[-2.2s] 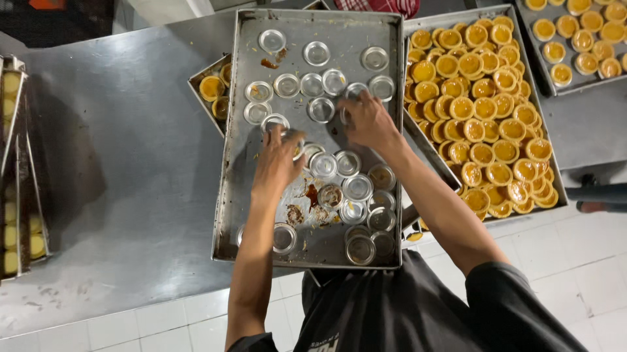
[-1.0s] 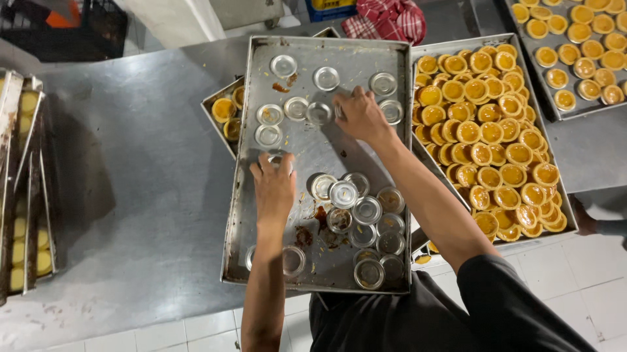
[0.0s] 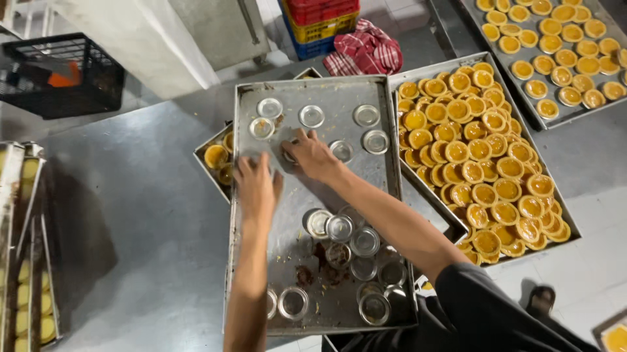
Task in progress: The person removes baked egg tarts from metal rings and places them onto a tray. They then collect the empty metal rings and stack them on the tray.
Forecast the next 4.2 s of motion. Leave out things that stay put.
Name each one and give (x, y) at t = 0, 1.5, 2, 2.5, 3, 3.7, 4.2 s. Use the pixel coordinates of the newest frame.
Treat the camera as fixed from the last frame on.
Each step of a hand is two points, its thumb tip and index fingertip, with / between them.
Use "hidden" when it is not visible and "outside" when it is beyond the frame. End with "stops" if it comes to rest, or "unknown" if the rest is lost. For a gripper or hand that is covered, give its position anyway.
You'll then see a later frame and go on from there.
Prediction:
stack of metal tart rings: (255, 168) (292, 201) (298, 167) (314, 118) (292, 209) (298, 222) (299, 234)
stack of metal tart rings: (293, 151) (373, 140) (367, 141) (365, 127) (355, 204) (311, 238) (342, 221)
left hand: (276, 173)/(269, 159) (303, 209)/(299, 188) (314, 172)/(312, 157) (325, 127)/(324, 114) (282, 193)/(288, 191) (284, 217)/(292, 212) (286, 229)/(288, 225)
right hand: (297, 161)/(285, 144) (363, 153)/(362, 134) (363, 156)/(359, 134) (359, 145)/(354, 123) (353, 188)/(346, 188) (294, 246)/(301, 235) (323, 235)/(336, 219)

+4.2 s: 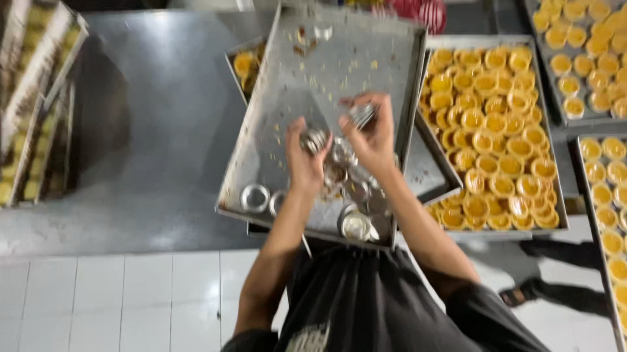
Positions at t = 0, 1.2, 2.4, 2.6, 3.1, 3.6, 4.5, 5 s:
stack of metal tart rings: (313, 140) (315, 144) (309, 147) (302, 151) (307, 145) (312, 143) (292, 150) (302, 159)
stack of metal tart rings: (361, 115) (361, 139) (341, 160) (344, 159) (343, 155) (347, 151) (357, 145) (351, 153)
left hand: (303, 130)/(306, 130) (307, 133)/(304, 124) (287, 137)/(302, 136) (278, 133)/(295, 131) (285, 136)/(296, 128) (287, 138)/(297, 129) (297, 138)/(286, 130) (283, 140)/(297, 140)
right hand: (340, 126)/(355, 113) (331, 142)/(339, 130) (318, 159)/(334, 150) (325, 155)/(333, 145) (325, 166)/(318, 152) (326, 165)/(323, 157) (351, 138)/(351, 123) (319, 155)/(338, 145)

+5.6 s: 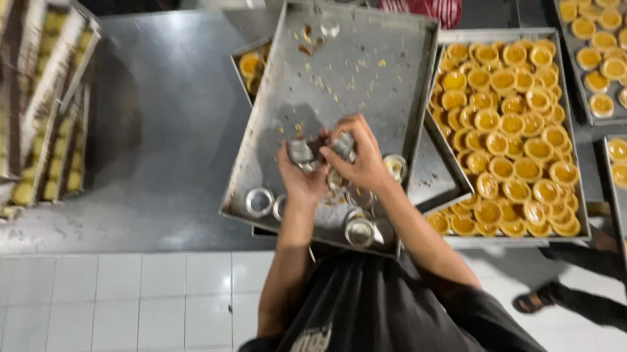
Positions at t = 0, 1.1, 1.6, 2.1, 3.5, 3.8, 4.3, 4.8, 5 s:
stack of metal tart rings: (303, 153) (320, 170) (301, 154) (290, 155) (280, 144) stops
stack of metal tart rings: (342, 147) (367, 167) (359, 137) (372, 124) (392, 114) stops
stack of metal tart rings: hidden hidden hidden hidden (338, 172) (338, 172) (313, 174) (333, 172) (330, 173)
stack of metal tart rings: hidden hidden hidden hidden (369, 163) (364, 158) (393, 167) (385, 168) (385, 170)
left hand: (286, 143)/(303, 140) (306, 148)/(314, 155) (320, 156)/(304, 145) (305, 181)/(303, 142) (342, 195)/(351, 165) (348, 179)/(356, 166) (322, 194)/(325, 166) (335, 193)/(347, 167) (329, 192)/(342, 178)
right hand: (326, 154)/(335, 139) (330, 156)/(348, 153) (344, 149)/(346, 119) (371, 141)/(361, 116) (364, 172)/(359, 152) (366, 174)/(352, 151) (384, 184)/(387, 151) (380, 186)/(380, 157) (376, 185)/(381, 155)

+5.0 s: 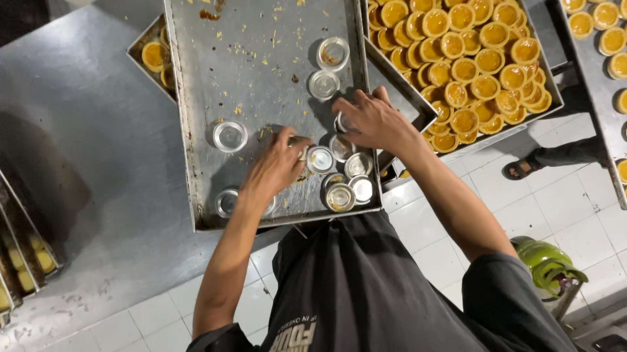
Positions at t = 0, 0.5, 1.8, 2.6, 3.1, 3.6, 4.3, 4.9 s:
stack of metal tart rings: (294, 148) (262, 198) (334, 178) (306, 170) (331, 184) (333, 192) (292, 177) (283, 179)
stack of metal tart rings: (348, 121) (339, 122) (322, 116) (346, 138) (346, 159) (341, 133) (344, 161) (339, 167)
left hand: (301, 166)/(308, 148) (275, 213)/(275, 192) (352, 207)/(349, 175) (315, 187)/(317, 168) (345, 199)/(334, 169) (342, 203)/(344, 167) (307, 189)/(301, 165) (300, 184)/(294, 168)
right hand: (344, 140)/(337, 107) (335, 136)/(332, 104) (321, 135)/(309, 112) (350, 155)/(329, 137) (357, 172)/(333, 148) (339, 142)/(322, 135) (340, 178)/(334, 152) (336, 184)/(334, 153)

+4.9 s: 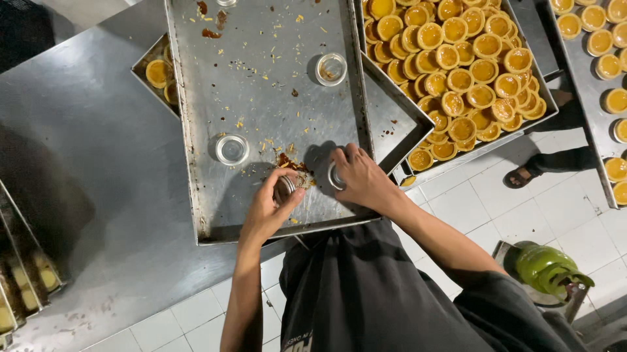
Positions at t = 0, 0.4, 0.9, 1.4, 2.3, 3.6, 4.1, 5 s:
stack of metal tart rings: (285, 188) (281, 187) (314, 148) (279, 136) (279, 145) (292, 154) (287, 144) (302, 157)
stack of metal tart rings: (339, 174) (352, 187) (369, 157) (338, 156) (341, 140) (313, 141) (332, 118) (316, 142)
left hand: (302, 192)/(295, 177) (301, 191)/(294, 174) (322, 161)/(324, 140) (285, 138)/(282, 120) (263, 131)/(275, 131) (274, 141)/(292, 133) (267, 136)/(270, 136) (287, 136)/(294, 134)
right hand: (337, 192)/(334, 160) (339, 204)/(349, 171) (372, 137)/(347, 139) (326, 164)/(326, 148) (338, 118)/(338, 120) (297, 143)/(311, 122) (322, 104)/(321, 104) (314, 126)/(307, 125)

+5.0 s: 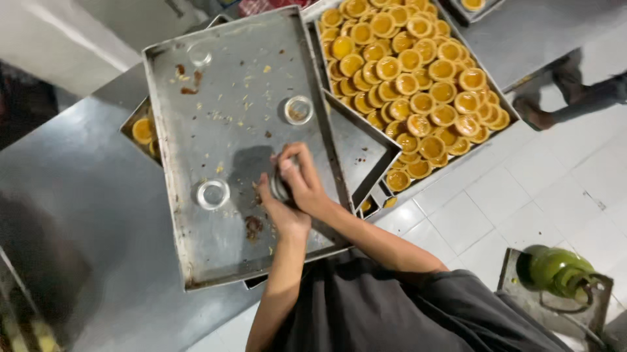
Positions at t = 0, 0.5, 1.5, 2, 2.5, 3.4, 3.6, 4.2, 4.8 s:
stack of metal tart rings: (277, 189) (287, 187) (278, 177) (271, 165) (254, 116) (263, 101) (263, 101) (260, 130) (254, 145)
stack of metal tart rings: (287, 174) (301, 160) (302, 173) (289, 162) (307, 129) (313, 141) (307, 153) (292, 110) (298, 113)
single metal tart ring: (200, 55) (200, 55) (200, 55) (200, 55) (200, 55) (194, 62) (227, 77) (254, 112) (255, 145)
left hand: (265, 170)/(273, 167) (260, 175)/(274, 167) (265, 165)/(276, 156) (257, 166)/(270, 157) (257, 121)/(251, 117) (201, 61)/(195, 52) (220, 72)/(231, 63) (267, 118)/(248, 99) (264, 143)/(254, 135)
right hand: (283, 160)/(278, 159) (279, 167)/(287, 146) (278, 188)/(287, 175) (279, 178)/(287, 166) (310, 147)/(290, 121) (303, 139)/(292, 122) (314, 169)/(299, 153) (293, 130)/(276, 105) (284, 109)/(275, 101)

